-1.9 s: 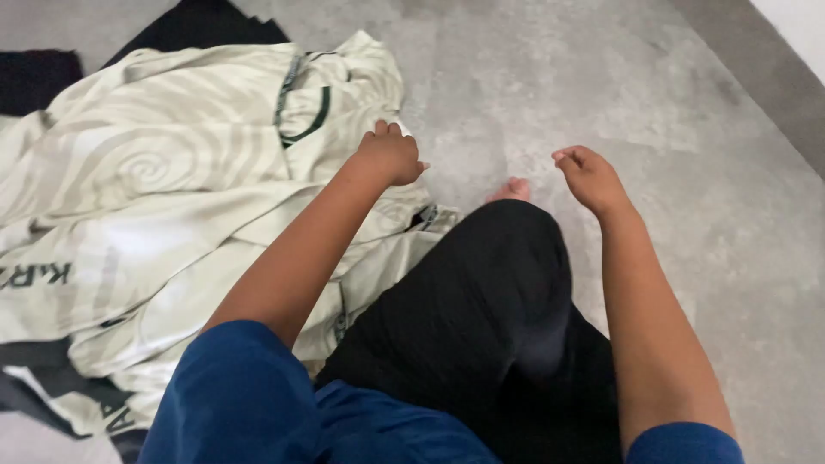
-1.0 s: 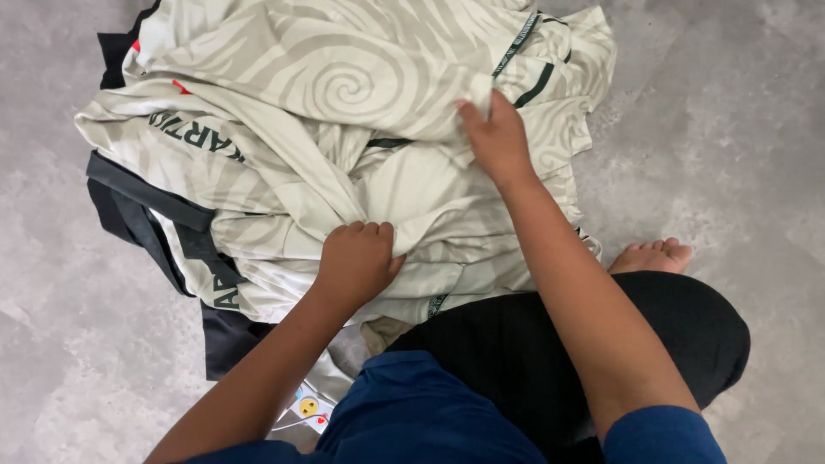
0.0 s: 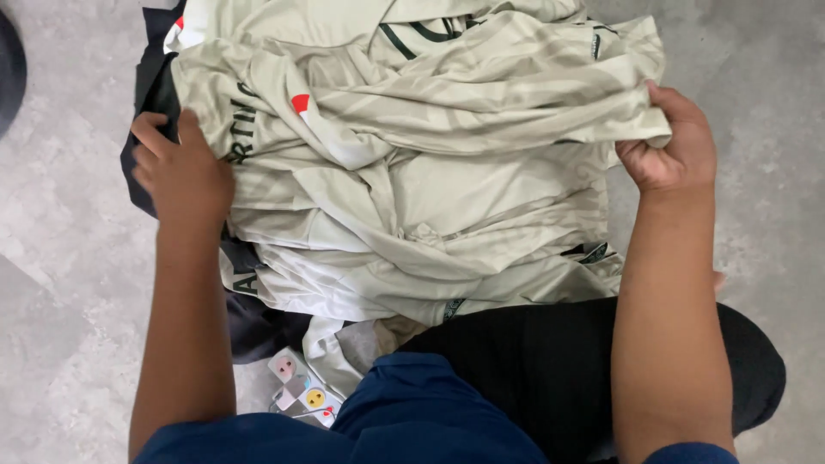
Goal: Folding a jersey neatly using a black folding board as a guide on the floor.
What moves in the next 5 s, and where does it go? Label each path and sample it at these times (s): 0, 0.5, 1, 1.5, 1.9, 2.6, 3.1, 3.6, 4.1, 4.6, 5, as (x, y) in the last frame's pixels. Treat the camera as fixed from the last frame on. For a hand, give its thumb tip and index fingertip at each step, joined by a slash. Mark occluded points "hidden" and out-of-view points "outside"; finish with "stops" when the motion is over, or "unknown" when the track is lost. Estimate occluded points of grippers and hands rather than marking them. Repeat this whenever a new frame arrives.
cream patterned long-sleeve jersey with dark collar: (412, 110) (440, 72) (432, 78) (417, 66) (407, 74) (405, 92) (395, 106) (414, 92) (524, 102) outside outside
left hand: (206, 171)/(187, 118) (276, 23)/outside (400, 110)/(355, 94) (395, 72)/(352, 30) (407, 165)/(402, 106) (299, 157)/(312, 198) (191, 131)/(132, 116) (173, 106)/(201, 88) (290, 109)/(289, 100) (757, 159)/(735, 156) outside
right hand: (647, 87)/(638, 76) (750, 59)/(720, 22) (591, 83)/(591, 79) outside (571, 86)/(583, 76) (653, 47)/(619, 46) (603, 97)/(596, 97) (707, 39)/(669, 21) (786, 63)/(772, 77) outside outside

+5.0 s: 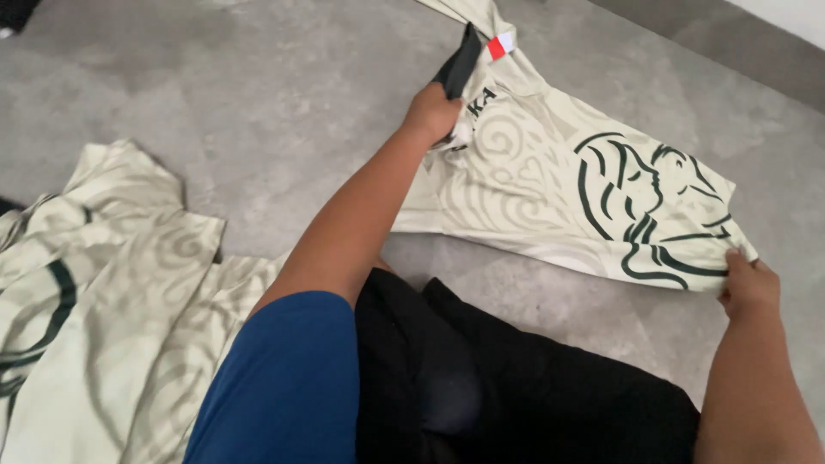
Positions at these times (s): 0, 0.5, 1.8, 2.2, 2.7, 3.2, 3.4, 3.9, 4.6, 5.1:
cream patterned long-sleeve jersey with dark collar: (574, 187) (566, 179) (537, 193) (534, 199) (561, 129) (569, 130) (575, 137) (569, 148) (560, 149) (563, 143)
left hand: (460, 98)/(447, 95) (414, 144)/(398, 148) (471, 146)/(462, 103) (503, 110)/(507, 83) (546, 35)/outside (470, 161)/(486, 114) (443, 197)/(457, 153) (438, 179)/(439, 144) (451, 153)/(430, 124) (450, 151)/(429, 121)
right hand: (732, 250)/(733, 256) (730, 253)/(722, 251) (671, 315)/(659, 309) (683, 238)/(695, 223) (708, 121)/(746, 98) (676, 261)/(717, 270) (678, 288)/(683, 293) (693, 278)/(697, 284) (691, 286)/(688, 292) (678, 298)/(670, 296)

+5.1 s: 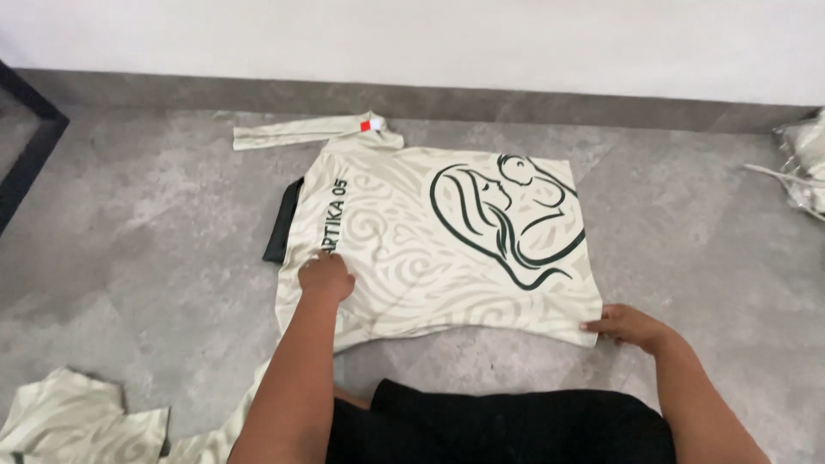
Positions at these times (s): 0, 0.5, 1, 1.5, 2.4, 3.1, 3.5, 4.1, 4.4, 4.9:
left hand: (354, 277)/(331, 259) (338, 258)/(327, 262) (317, 284)/(304, 284) (338, 291)/(317, 276) (346, 286)/(322, 270) (342, 281)/(318, 264) (345, 282)/(317, 261) (353, 268)/(339, 272) (362, 267)/(339, 304) (384, 311)/(364, 305)
right hand: (581, 324)/(580, 324) (591, 325)/(609, 321) (341, 364)/(323, 352) (363, 321)/(356, 308) (347, 379)/(345, 356) (379, 361)/(367, 355) outside (404, 246)/(412, 256) (422, 239)/(418, 232) (429, 246)/(425, 228)

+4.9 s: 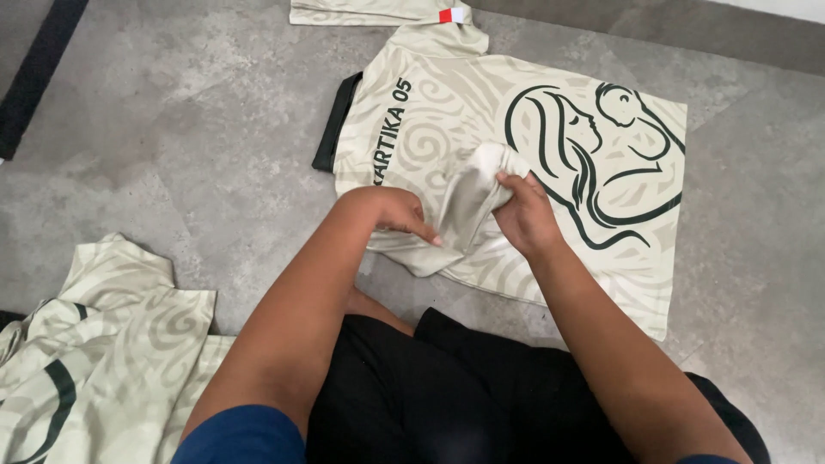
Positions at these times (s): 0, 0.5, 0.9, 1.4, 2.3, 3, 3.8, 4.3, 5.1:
left hand: (437, 243)/(414, 231) (392, 194)/(377, 201) (368, 200)/(344, 186) (342, 198)/(338, 204) (350, 210)/(340, 212) (325, 238)/(311, 222) (348, 231)/(335, 236) (413, 241)/(406, 233) (395, 241)/(380, 221)
right hand: (500, 178)/(498, 156) (491, 155)/(485, 139) (419, 112)/(414, 97) (425, 87)/(457, 94) (458, 289)/(452, 281) (651, 342)/(648, 336) (530, 227)/(544, 230) (444, 136)/(420, 124) (440, 137)/(423, 126)

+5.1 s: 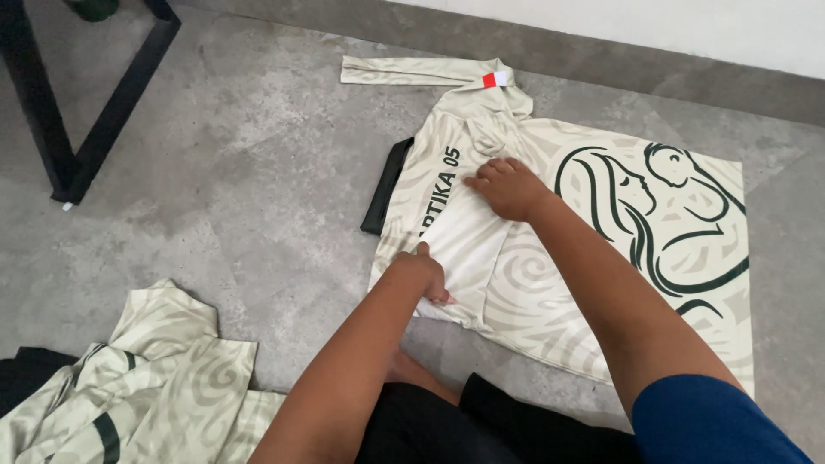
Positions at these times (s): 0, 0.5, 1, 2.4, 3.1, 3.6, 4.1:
cream patterned long-sleeve jersey with dark collar: (557, 235) (556, 245) (565, 242) stops
left hand: (443, 298)/(426, 275) (454, 303)/(422, 259) (428, 280)/(427, 241) (394, 299)/(384, 292) (395, 308)/(383, 291) (486, 340)/(514, 291) (473, 333)/(499, 320)
right hand: (488, 193)/(470, 181) (593, 238)/(602, 230) (656, 335)/(661, 320) (692, 368)/(715, 359) (700, 369)/(716, 358) (570, 361)/(563, 308) (604, 386)/(584, 342)

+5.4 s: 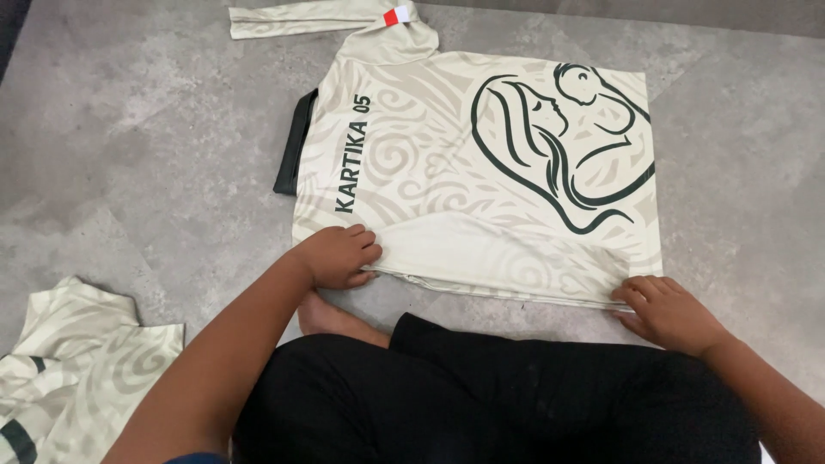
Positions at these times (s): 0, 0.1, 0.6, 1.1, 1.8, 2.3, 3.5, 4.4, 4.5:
cream patterned long-sleeve jersey with dark collar: (477, 174) (475, 175) (475, 174) (475, 172) (473, 180) (475, 159) (469, 154) stops
left hand: (371, 278)/(369, 258) (357, 277)/(363, 261) (331, 253)/(351, 238) (305, 256)/(328, 242) (300, 272)/(309, 269) (304, 191)/(316, 189) (413, 220)/(415, 185) (397, 239)/(404, 190) (397, 238)/(404, 190)
right hand: (615, 320)/(612, 294) (626, 316)/(616, 295) (620, 316)/(611, 288) (622, 311)/(612, 286) (648, 303)/(638, 292) (642, 206)/(637, 218) (542, 210)/(547, 187) (639, 197)/(670, 170) (641, 202)/(655, 180)

